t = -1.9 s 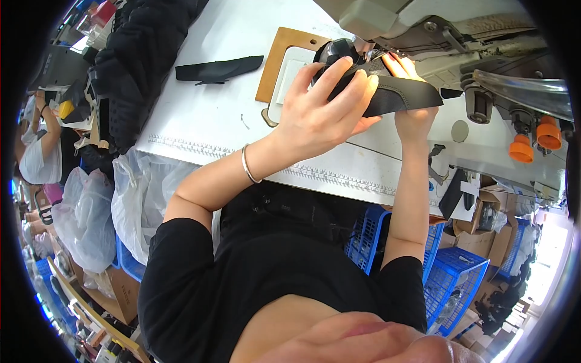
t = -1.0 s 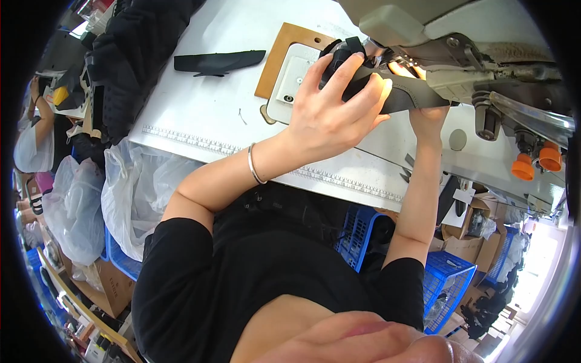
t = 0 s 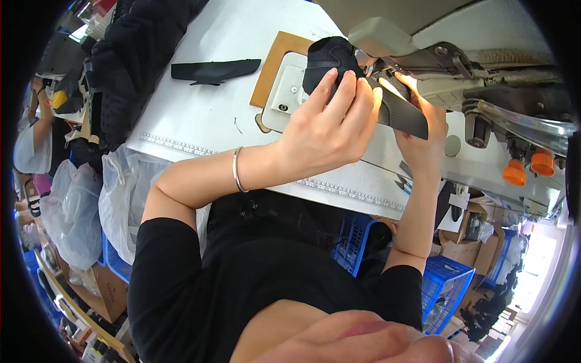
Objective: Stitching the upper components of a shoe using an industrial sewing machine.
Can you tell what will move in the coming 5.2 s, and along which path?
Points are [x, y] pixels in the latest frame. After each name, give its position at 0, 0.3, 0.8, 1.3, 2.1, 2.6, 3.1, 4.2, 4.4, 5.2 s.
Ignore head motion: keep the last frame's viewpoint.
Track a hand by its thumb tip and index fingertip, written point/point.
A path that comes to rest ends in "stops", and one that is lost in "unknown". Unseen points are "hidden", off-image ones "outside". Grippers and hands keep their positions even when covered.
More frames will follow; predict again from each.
black shoe upper: [368, 80] [367, 79] [371, 85] [374, 85] [370, 97] [367, 103] [359, 110] [361, 115] stops
left hand: [351, 113]/[363, 93] [353, 111]/[362, 95] [347, 105]/[361, 88] [342, 94]/[363, 80] [347, 99]/[361, 85] [343, 99]/[358, 87] [341, 97]/[353, 84] [335, 98]/[349, 88] [334, 98]/[348, 90] [333, 101]/[349, 93]
right hand: [398, 114]/[400, 82] [391, 118]/[393, 90] [383, 130]/[384, 97] [376, 126]/[379, 87] [381, 112]/[378, 85] [374, 117]/[377, 89] [364, 126]/[376, 96] [354, 151]/[370, 124] [352, 156]/[366, 129] [350, 158]/[361, 133]

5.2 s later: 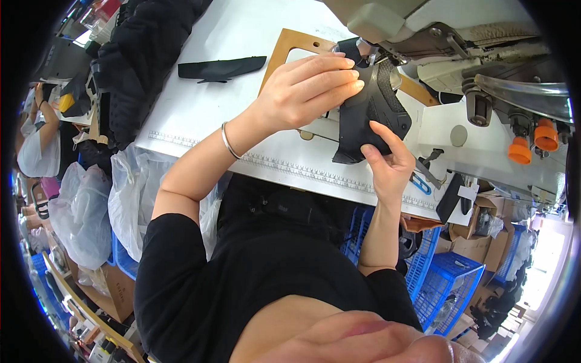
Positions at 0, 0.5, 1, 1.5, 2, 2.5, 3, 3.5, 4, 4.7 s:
black shoe upper: [369, 107] [371, 105] [370, 101] [373, 100] [378, 80] [380, 66] [378, 59] [336, 23] [178, 95] [183, 109]
left hand: [337, 92]/[353, 84] [335, 87]/[351, 79] [332, 80]/[347, 73] [332, 70]/[349, 64] [338, 73]/[351, 67] [343, 78]/[358, 70] [342, 76]/[354, 66] [303, 14]/[315, 17] [197, 103]/[193, 89] [191, 113]/[194, 90]
right hand: [357, 149]/[366, 124] [362, 139]/[370, 117] [363, 127]/[371, 107] [372, 112]/[379, 90] [372, 112]/[383, 85] [397, 103]/[389, 75] [400, 89]/[390, 60] [403, 89]/[400, 64] [229, 35]/[228, 26] [303, 94]/[283, 98]

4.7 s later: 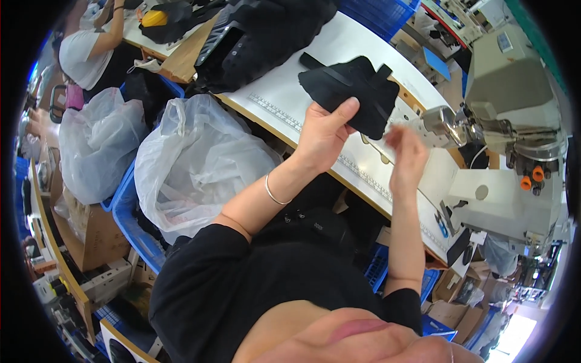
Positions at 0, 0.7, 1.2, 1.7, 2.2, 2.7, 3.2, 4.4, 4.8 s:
black shoe upper: [352, 93] [219, 70] [222, 57] [224, 53] [224, 53] [224, 53] [224, 53] hidden hidden
black shoe upper: hidden hidden hidden hidden hidden hidden [430, 273] [438, 147] [442, 149]
black leather overlay strip: [310, 62] [310, 62] [310, 62] [310, 62] [323, 71] [333, 60] [371, 87] [402, 125] [394, 107]
left hand: [349, 99]/[354, 84] [174, 110]/[169, 103] [241, 86]/[187, 62] [292, 95]/[274, 59] [342, 91]/[342, 73] [358, 73]/[362, 55] [385, 100]/[378, 91] [416, 129]/[433, 124] [413, 136]/[436, 131]
right hand: [406, 127]/[387, 124] [246, 57]/[244, 58] [276, 86]/[281, 69] [446, 269]/[453, 270] [393, 277]/[409, 273] [416, 257]/[426, 249] [451, 273]/[449, 267] [441, 156]/[446, 142] [438, 158]/[441, 142]

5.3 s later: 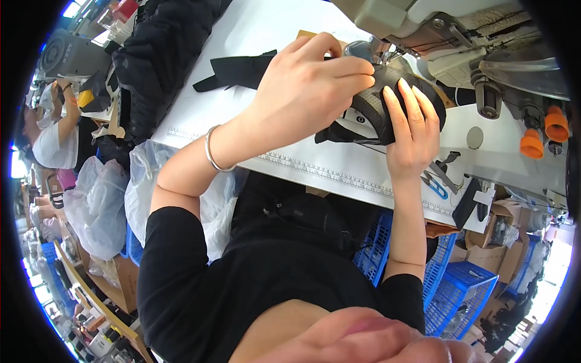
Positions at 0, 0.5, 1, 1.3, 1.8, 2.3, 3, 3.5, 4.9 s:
black shoe upper: [381, 102] [385, 95] [386, 93] [385, 93] [391, 86] [394, 84] [395, 77] [393, 77] [390, 99]
black leather overlay strip: [277, 73] [281, 64] [285, 66] [290, 67] [294, 71] [298, 75] [295, 81] [299, 91] [328, 123]
left hand: [341, 90]/[365, 79] [345, 80]/[365, 71] [345, 82]/[365, 73] [346, 78]/[364, 69] [359, 74]/[370, 63] [358, 83]/[367, 74] [363, 74]/[368, 70] [363, 77]/[367, 74] [349, 96]/[371, 86]
right hand: [390, 112]/[386, 89] [391, 106]/[387, 84] [393, 105]/[389, 84] [394, 103]/[390, 80] [381, 110]/[379, 95] [381, 109]/[378, 96] [386, 105]/[383, 90] [394, 103]/[387, 85] [375, 130]/[391, 94]

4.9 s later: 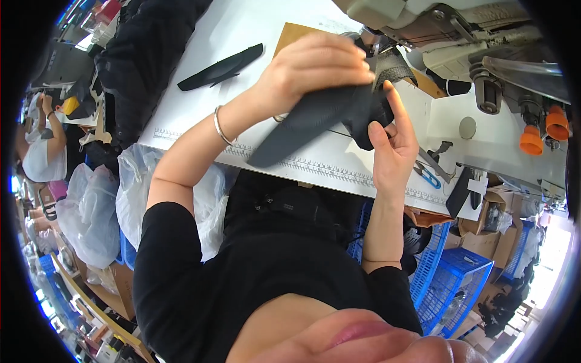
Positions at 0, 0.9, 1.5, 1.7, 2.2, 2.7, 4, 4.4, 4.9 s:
black shoe upper: [381, 91] [386, 83] [388, 77] [386, 77] [381, 81] [386, 75] [385, 68] [388, 68] [390, 60]
black leather overlay strip: [318, 118] [327, 131] [331, 122] [332, 118] [331, 94] [354, 44] [346, 52] [349, 46] [329, 73]
left hand: [338, 89]/[362, 78] [341, 98]/[354, 95] [346, 90]/[358, 84] [347, 85]/[362, 78] [339, 72]/[364, 60] [337, 104]/[365, 84] [361, 98]/[374, 79] [363, 94]/[374, 74] [369, 90]/[374, 74]
right hand: [366, 123]/[381, 85] [368, 128]/[388, 94] [376, 116]/[393, 85] [379, 109]/[396, 77] [383, 91]/[396, 60] [375, 98]/[399, 65] [378, 100]/[391, 74] [382, 93]/[394, 67] [409, 78]/[397, 67]

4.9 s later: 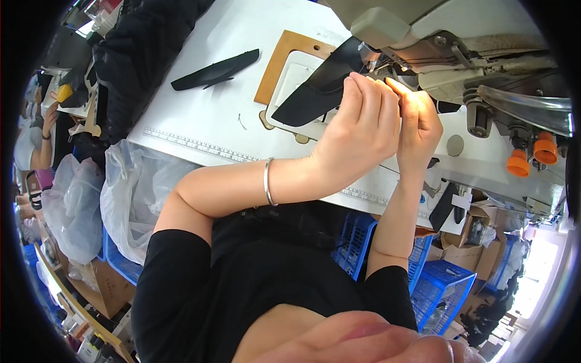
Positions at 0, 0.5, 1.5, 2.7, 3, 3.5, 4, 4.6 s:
black shoe upper: [386, 77] [386, 74] [374, 102] [373, 102] [370, 102] [362, 102] [356, 98] [352, 102]
black leather overlay strip: [325, 86] [321, 78] [315, 41] [344, 58] [345, 55] [352, 49] hidden hidden
left hand: [363, 105]/[369, 90] [362, 98]/[362, 87] [350, 86]/[359, 78] [344, 94]/[357, 84] [339, 90]/[352, 82] [333, 80]/[351, 75] [330, 64]/[349, 66] [325, 54]/[352, 59]
right hand: [402, 96]/[392, 84] [398, 100]/[390, 85] [397, 108]/[375, 90] [399, 120]/[384, 88] [392, 129]/[380, 93] [383, 134]/[376, 92] [375, 130]/[373, 89] [379, 121]/[376, 83]

